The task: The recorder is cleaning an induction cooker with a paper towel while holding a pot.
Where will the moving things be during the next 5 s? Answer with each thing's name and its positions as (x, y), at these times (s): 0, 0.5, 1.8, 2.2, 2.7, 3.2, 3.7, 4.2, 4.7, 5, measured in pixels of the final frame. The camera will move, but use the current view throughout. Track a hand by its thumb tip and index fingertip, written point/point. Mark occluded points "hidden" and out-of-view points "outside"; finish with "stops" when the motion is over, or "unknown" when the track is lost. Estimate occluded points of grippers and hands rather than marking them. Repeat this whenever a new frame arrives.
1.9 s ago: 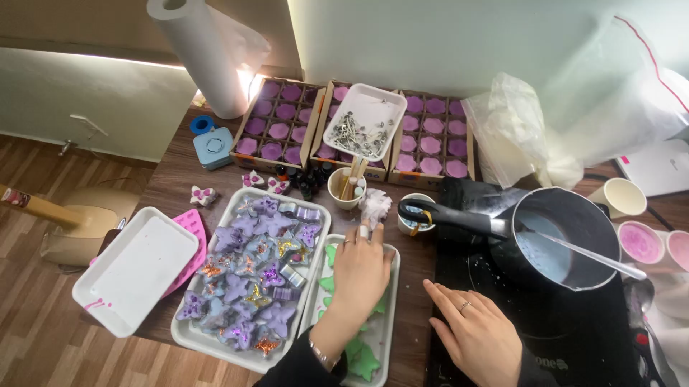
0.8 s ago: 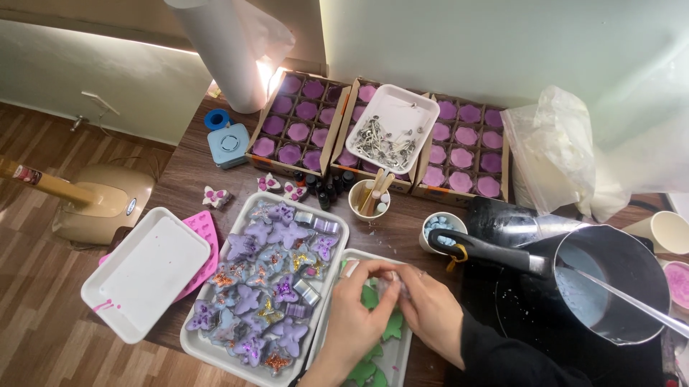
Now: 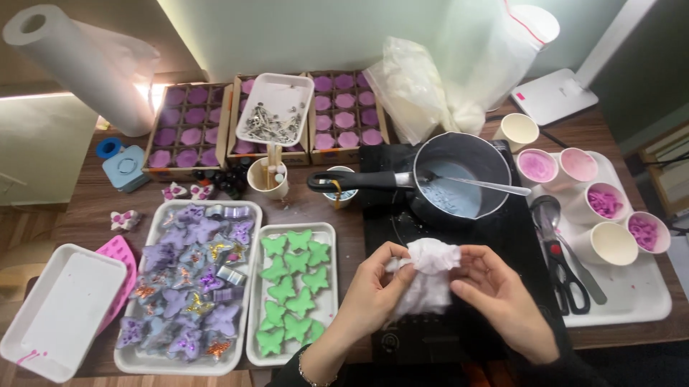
crumpled white paper towel: (427, 274) (433, 278) (454, 253) (429, 270) (476, 260) (504, 288) (486, 265) (506, 270) (506, 270) (499, 267)
left hand: (414, 269)/(414, 267) (407, 253)/(416, 250) (396, 260)/(401, 248) (376, 248)/(339, 201) (413, 267)/(404, 261) (479, 313)/(489, 301) outside/(591, 366) (578, 362)/(579, 347) (596, 385)/(603, 375) (447, 229)/(447, 218)
right hand: (454, 286)/(449, 255) (468, 271)/(462, 255) (517, 254)/(509, 227) (508, 292)/(488, 263) (555, 252)/(539, 249) (526, 294)/(515, 271) (479, 275)/(484, 256) (654, 248)/(635, 249) outside (520, 290)/(516, 272)

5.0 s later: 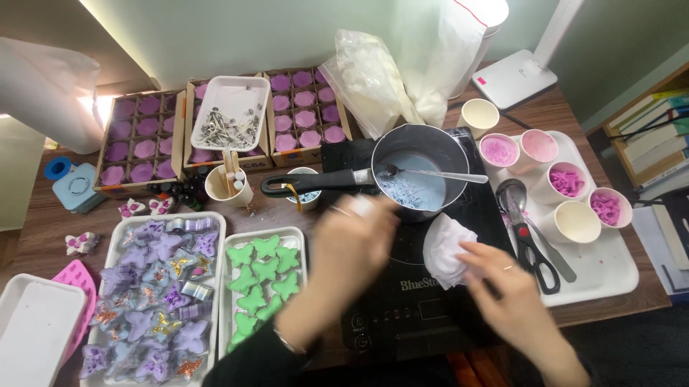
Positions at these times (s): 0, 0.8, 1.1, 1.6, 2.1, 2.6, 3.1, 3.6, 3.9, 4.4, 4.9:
crumpled white paper towel: (448, 249) (451, 214) (430, 239) (438, 176) (451, 180) (438, 235) (427, 199) (418, 165) (396, 169) (363, 175) (343, 219)
black saucepan with blue wax: (419, 170) (385, 180) (387, 172) (377, 161) (365, 162) (351, 153) (349, 154) (308, 143) (307, 139) (298, 136) (297, 136)
left hand: (392, 218)/(392, 207) (326, 242)/(306, 225) (335, 252)/(326, 236) (327, 258)/(319, 241) (320, 263)/(309, 248) (311, 261)/(300, 241) (306, 266)/(296, 247) (277, 261)/(269, 244) (274, 257)/(266, 242) (264, 259)/(254, 244) (265, 259)/(255, 243)
right hand: (474, 269)/(470, 252) (454, 241)/(442, 212) (443, 278)/(418, 246) (424, 213)/(410, 195) (458, 208)/(436, 184) (466, 255)/(427, 236) (414, 191)/(390, 178) (437, 188)/(403, 166) (371, 210)/(336, 207) (380, 188)/(354, 178) (381, 237)/(336, 235)

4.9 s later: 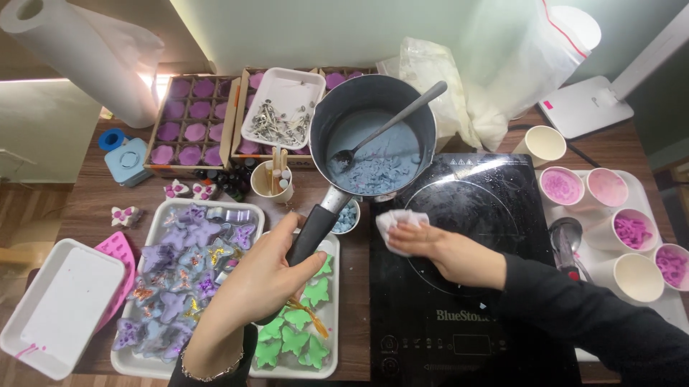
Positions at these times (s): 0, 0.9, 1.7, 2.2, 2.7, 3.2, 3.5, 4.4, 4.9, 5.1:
crumpled white paper towel: (401, 229) (466, 196) (529, 292) (397, 258) (440, 244) (500, 249) (489, 226) (456, 247) (403, 246) (383, 246)
black saucepan with blue wax: (372, 137) (410, 154) (417, 170) (393, 167) (372, 162) (397, 178) (405, 179) (402, 165) (376, 147) (376, 147)
left hand: (325, 258)/(314, 239) (355, 265)/(343, 240) (355, 275)/(346, 246) (333, 277)/(325, 253) (317, 279)/(308, 253) (336, 288)/(327, 262) (343, 289)/(334, 264) (343, 274)/(332, 253) (329, 263)/(316, 244) (329, 265)/(316, 245)
right hand: (434, 253)/(388, 242) (468, 228)/(439, 201) (514, 312)/(510, 282) (388, 277)/(389, 256) (450, 247)/(438, 228) (526, 243)/(523, 223) (489, 251)/(485, 217) (478, 257)/(439, 233) (398, 192)/(390, 186) (398, 245)/(377, 232)

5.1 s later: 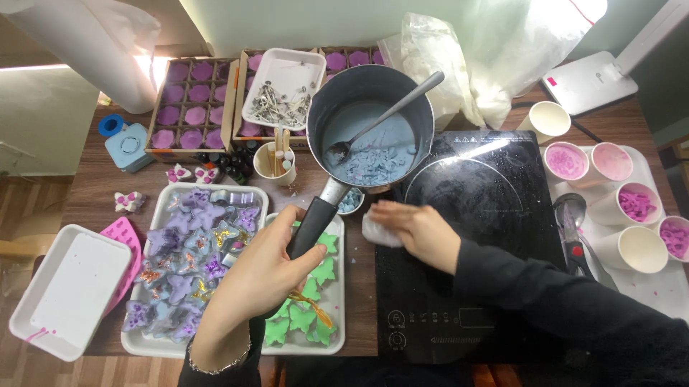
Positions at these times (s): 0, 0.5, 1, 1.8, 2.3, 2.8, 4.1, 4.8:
crumpled white paper towel: (380, 228) (407, 346) (479, 239) (468, 313) (550, 309) (522, 235) (515, 150) (462, 143)
black saucepan with blue wax: (369, 127) (394, 137) (404, 147) (428, 156) (441, 159) (433, 157) (399, 141) (327, 145)
left hand: (326, 249)/(312, 230) (344, 262)/(332, 240) (353, 269)/(342, 242) (371, 273)/(361, 245) (381, 271)/(370, 246) (378, 272)/(365, 246) (351, 255)/(339, 235) (311, 267)/(295, 246)
right hand: (395, 226)/(374, 215) (417, 359)/(393, 349) (502, 255)/(478, 233) (506, 323)/(476, 297) (583, 333)/(562, 303) (558, 246)/(527, 226) (532, 172)/(519, 148) (480, 160)/(464, 134)

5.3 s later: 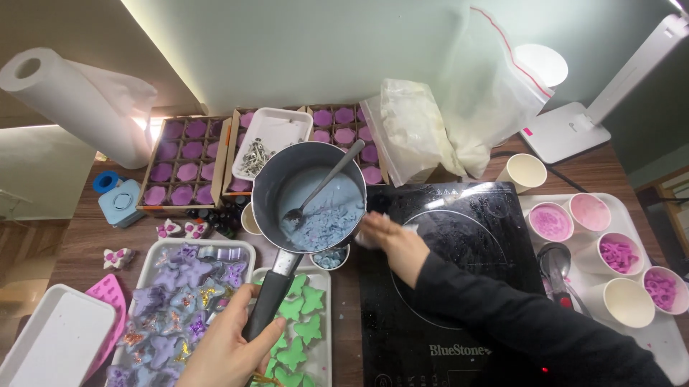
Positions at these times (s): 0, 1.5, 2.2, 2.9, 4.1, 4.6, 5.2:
crumpled white paper towel: (371, 234) (525, 327) (478, 351) (307, 235) stops
black saucepan with blue wax: (309, 198) (465, 250) (454, 259) stops
paper towel roll: (81, 108) (81, 108) (81, 108) (81, 108) (81, 108) (94, 106) (108, 109)
left hand: (288, 320)/(276, 301) (390, 329)/(382, 308) (412, 356)/(406, 300) (272, 276)/(264, 254) (193, 225)/(191, 201) (85, 140)/(32, 126) (85, 124)/(33, 116)
right hand: (399, 243)/(366, 225) (549, 337)/(521, 300) (499, 365)/(488, 326) (318, 230)/(307, 220) (227, 201)/(227, 190) (69, 118)/(54, 90) (62, 131)/(44, 94)

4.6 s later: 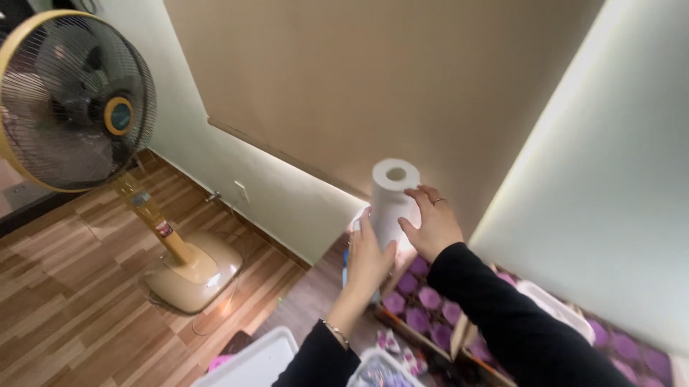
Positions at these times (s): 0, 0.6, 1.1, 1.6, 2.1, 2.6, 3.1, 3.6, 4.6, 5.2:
paper towel roll: (394, 204) (398, 210) (396, 223) outside outside outside outside outside outside outside
left hand: (396, 244)/(371, 212) (394, 224)/(365, 197) (408, 252)/(347, 206) outside outside outside outside outside outside outside
right hand: (401, 224)/(406, 198) (382, 224)/(394, 195) (375, 256)/(387, 227) outside outside outside outside (550, 360)/(547, 357) outside outside

